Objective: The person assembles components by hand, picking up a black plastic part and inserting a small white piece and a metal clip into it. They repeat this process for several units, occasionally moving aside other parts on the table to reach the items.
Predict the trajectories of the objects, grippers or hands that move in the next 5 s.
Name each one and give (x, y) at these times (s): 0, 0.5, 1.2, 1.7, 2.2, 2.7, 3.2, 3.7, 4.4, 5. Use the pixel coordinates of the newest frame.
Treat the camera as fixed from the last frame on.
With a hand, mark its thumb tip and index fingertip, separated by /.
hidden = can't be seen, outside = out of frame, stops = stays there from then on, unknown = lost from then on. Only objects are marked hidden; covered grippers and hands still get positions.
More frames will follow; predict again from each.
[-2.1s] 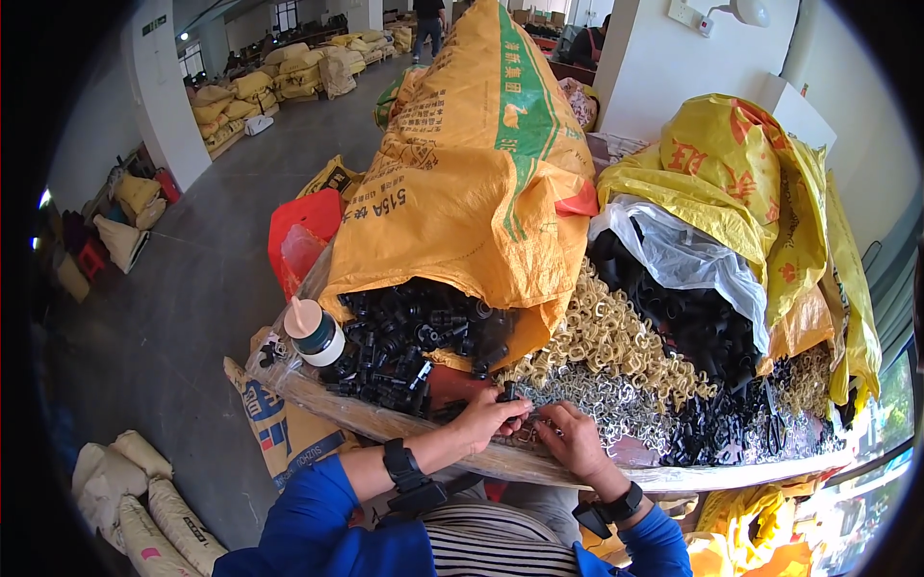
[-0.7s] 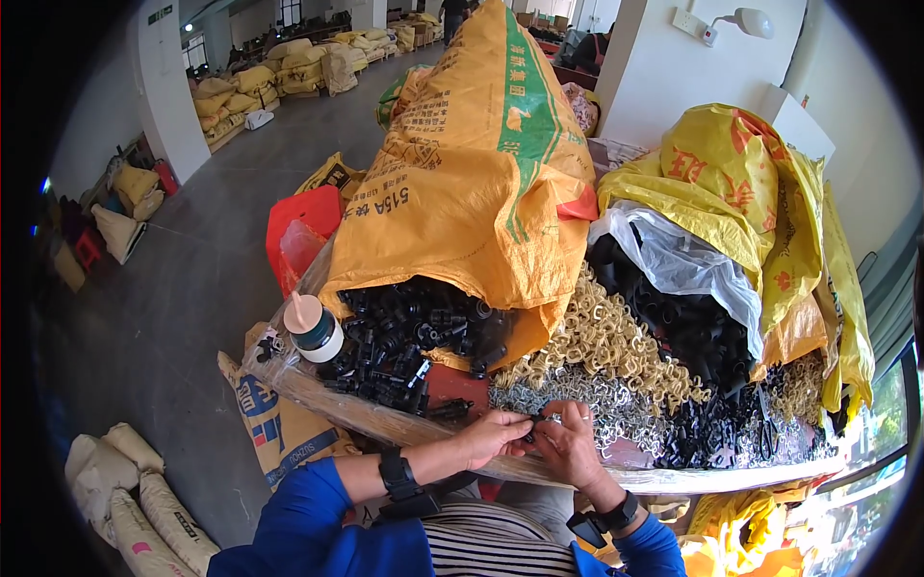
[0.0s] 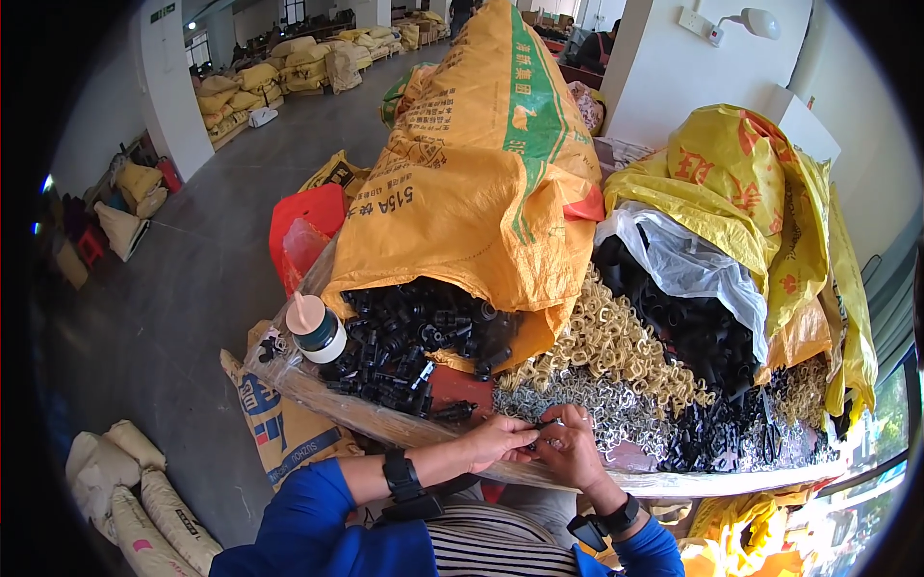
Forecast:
black plastic valve core: (534, 433) (533, 433) (529, 427) (529, 427) (528, 426) (527, 424) (527, 421) (522, 425) stops
right hand: (542, 444)/(544, 440) (550, 438)/(551, 429) (588, 422)/(594, 427) (580, 431)/(587, 436) (564, 450)/(570, 444) (571, 434)/(578, 434) (574, 424)/(574, 427) (538, 434)/(535, 442) (526, 443)/(527, 448) (549, 437)/(548, 442)

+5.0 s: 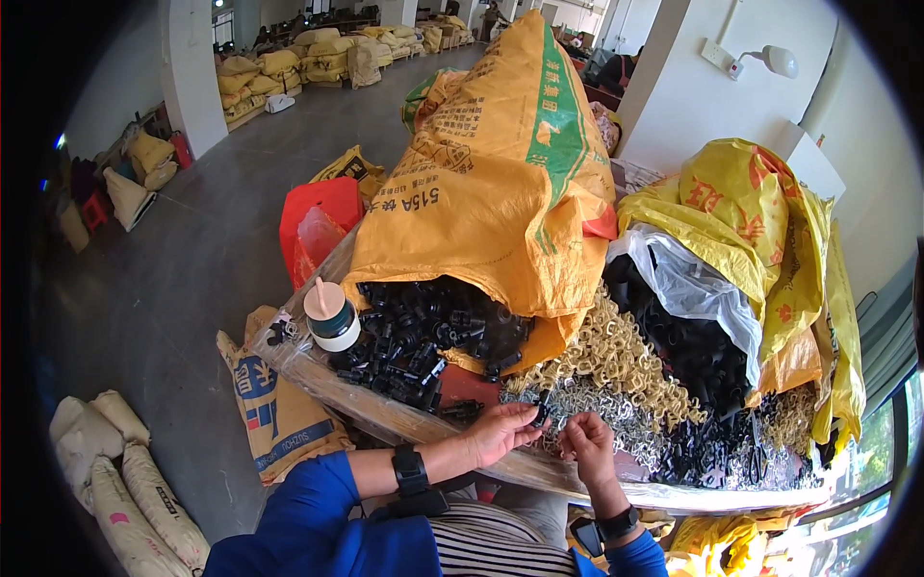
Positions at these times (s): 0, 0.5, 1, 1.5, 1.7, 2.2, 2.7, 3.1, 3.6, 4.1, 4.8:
black plastic valve core: (541, 411) (561, 383) (575, 377) (584, 395) (582, 399) (575, 394) (572, 396) (576, 403) (574, 409) (573, 409) (570, 389)
left hand: (532, 409)/(539, 411) (551, 381)/(561, 385) (565, 375)/(574, 378) (575, 394)/(580, 397) (571, 397)/(577, 397) (561, 392)/(571, 393) (557, 392)/(568, 398) (561, 401)/(572, 405) (562, 406)/(569, 406) (563, 408)/(570, 409) (560, 390)/(567, 392)
right hand: (570, 422)/(568, 427) (590, 402)/(588, 404) (603, 399)/(600, 401) (597, 402)/(595, 403) (592, 403)/(592, 403) (585, 408)/(586, 413) (583, 411)/(582, 414) (585, 414)/(587, 418) (580, 418)/(586, 419) (576, 420)/(582, 422) (613, 409)/(622, 403)

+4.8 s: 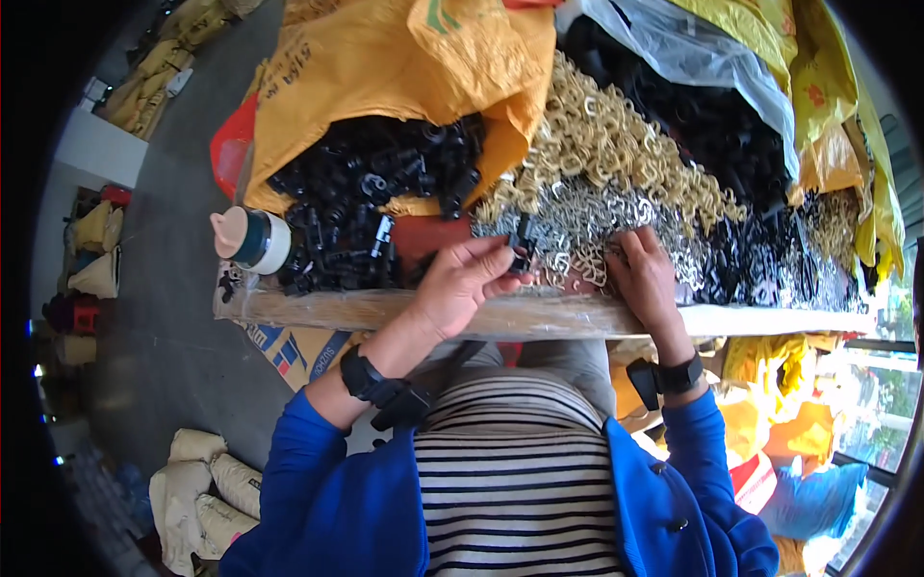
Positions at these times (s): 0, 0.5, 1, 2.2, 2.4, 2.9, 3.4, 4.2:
black plastic valve core: (521, 245) (540, 253) (517, 249) (513, 243) (522, 241) (544, 235) (537, 238) (565, 273)
cream plastic clip: hidden hidden hidden (510, 254) (522, 251) (543, 246) (537, 248) (565, 281)
small black plastic clip: hidden hidden hidden hidden hidden (703, 276) (691, 261) (574, 285)
left hand: (503, 253)/(521, 250) (528, 261)/(540, 246) (508, 257)/(517, 243) (507, 253)/(519, 248) (518, 248)/(529, 247) (538, 241)/(546, 240) (532, 244)/(541, 241) (554, 282)/(562, 274)
right hand: (611, 254)/(623, 241) (626, 253)/(630, 251) (565, 224)/(565, 214) (518, 253)/(529, 246) (584, 254)/(591, 249) (708, 282)/(712, 281) (693, 266)/(692, 260) (579, 294)/(573, 276)

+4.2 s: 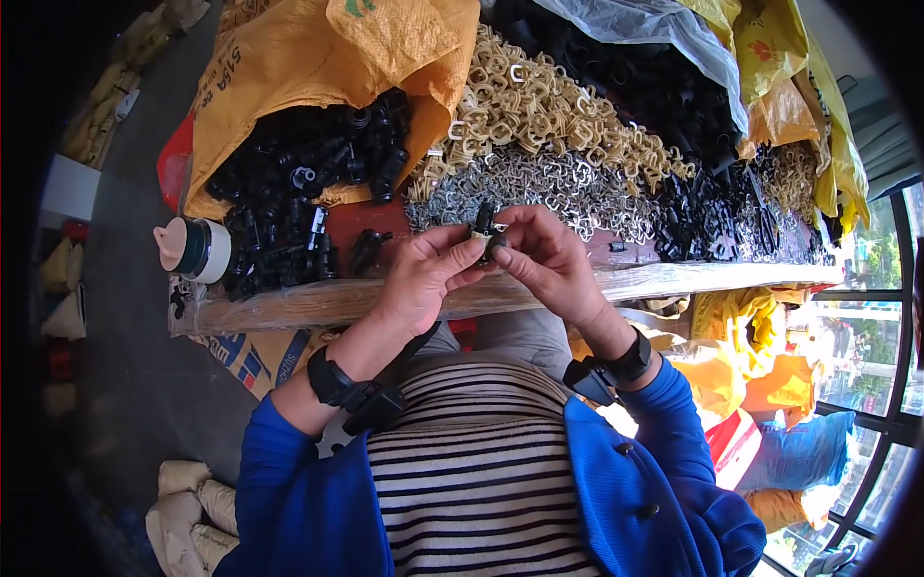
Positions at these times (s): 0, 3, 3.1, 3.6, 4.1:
black plastic valve core: (485, 231) hidden hidden hidden (408, 254)
black plastic sleeve with slot: hidden (604, 68) (611, 58) (664, 76) (684, 100)
right hand: (502, 251)/(495, 233) (594, 78)/(604, 72) (604, 78)/(614, 71) (689, 69)/(664, 57) (710, 96)/(678, 76)

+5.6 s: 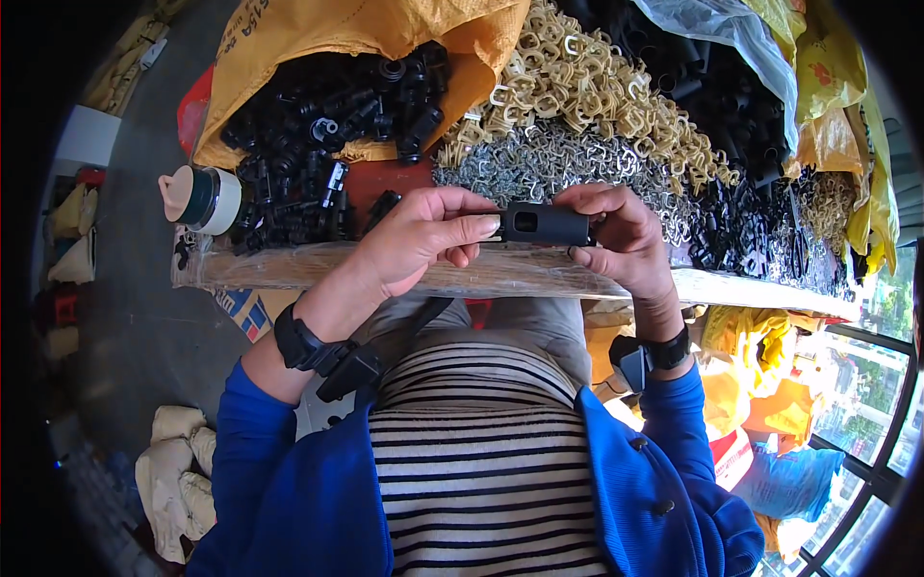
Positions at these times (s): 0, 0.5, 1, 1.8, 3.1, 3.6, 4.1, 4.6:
black plastic valve core: (495, 225) (484, 234) (491, 235) (530, 229) hidden hidden hidden hidden
black plastic valve core: (383, 209) (383, 209) (383, 209) (383, 209) (401, 198) (424, 206) (454, 211) (489, 224)
black plastic sleeve with slot: (546, 224) (529, 242) (532, 245) (563, 248) hidden hidden hidden hidden
left hand: (492, 221)/(499, 217) (489, 227)/(496, 220) (503, 227)/(509, 216) (546, 250)/(517, 166) (403, 189)/(407, 175) (389, 187)/(407, 183) (401, 197)/(424, 189) (436, 220)/(457, 210)
right hand: (579, 259)/(585, 210) (557, 278)/(563, 238) (551, 281)/(561, 242) (561, 307)/(521, 211) (530, 227)/(530, 219) (489, 215)/(489, 210) (488, 218)/(485, 210) (479, 239)/(478, 229)

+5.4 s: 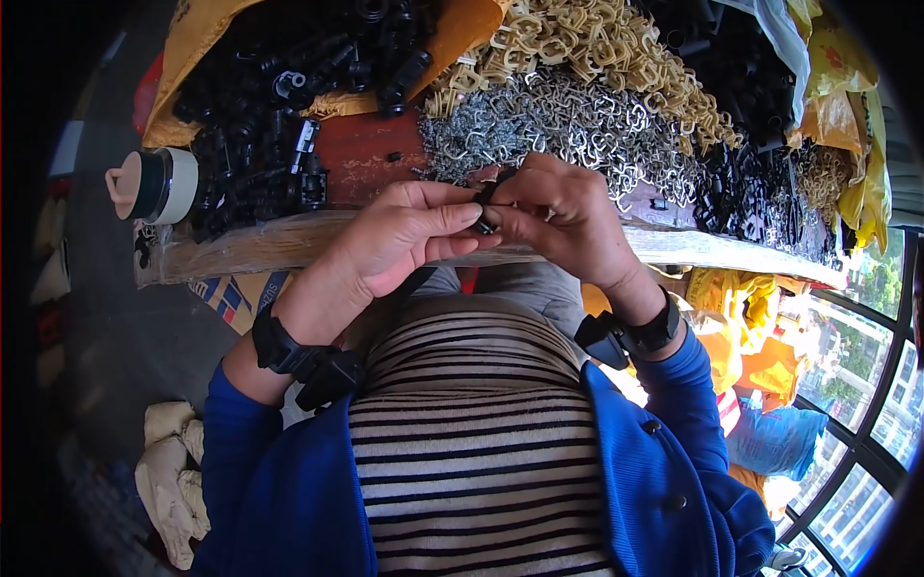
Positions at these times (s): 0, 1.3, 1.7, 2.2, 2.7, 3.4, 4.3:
black plastic valve core: (487, 206) (554, 162) (553, 167) (537, 157) (562, 149) (579, 174) (465, 141)
silver metal clip: hidden (616, 164) (558, 178) (561, 188) (575, 182) (561, 197) hidden
left hand: (470, 205)/(489, 203) (503, 179)/(528, 172) (500, 178)/(530, 167) (490, 181)/(516, 163) (509, 177)/(532, 161) (523, 193)/(545, 183) (430, 163)/(458, 158)
right hand: (510, 210)/(518, 198) (625, 158)/(627, 127) (575, 195)/(570, 159) (568, 193)/(570, 170) (584, 179)/(581, 180) (572, 211)/(580, 203) (510, 138)/(508, 121)

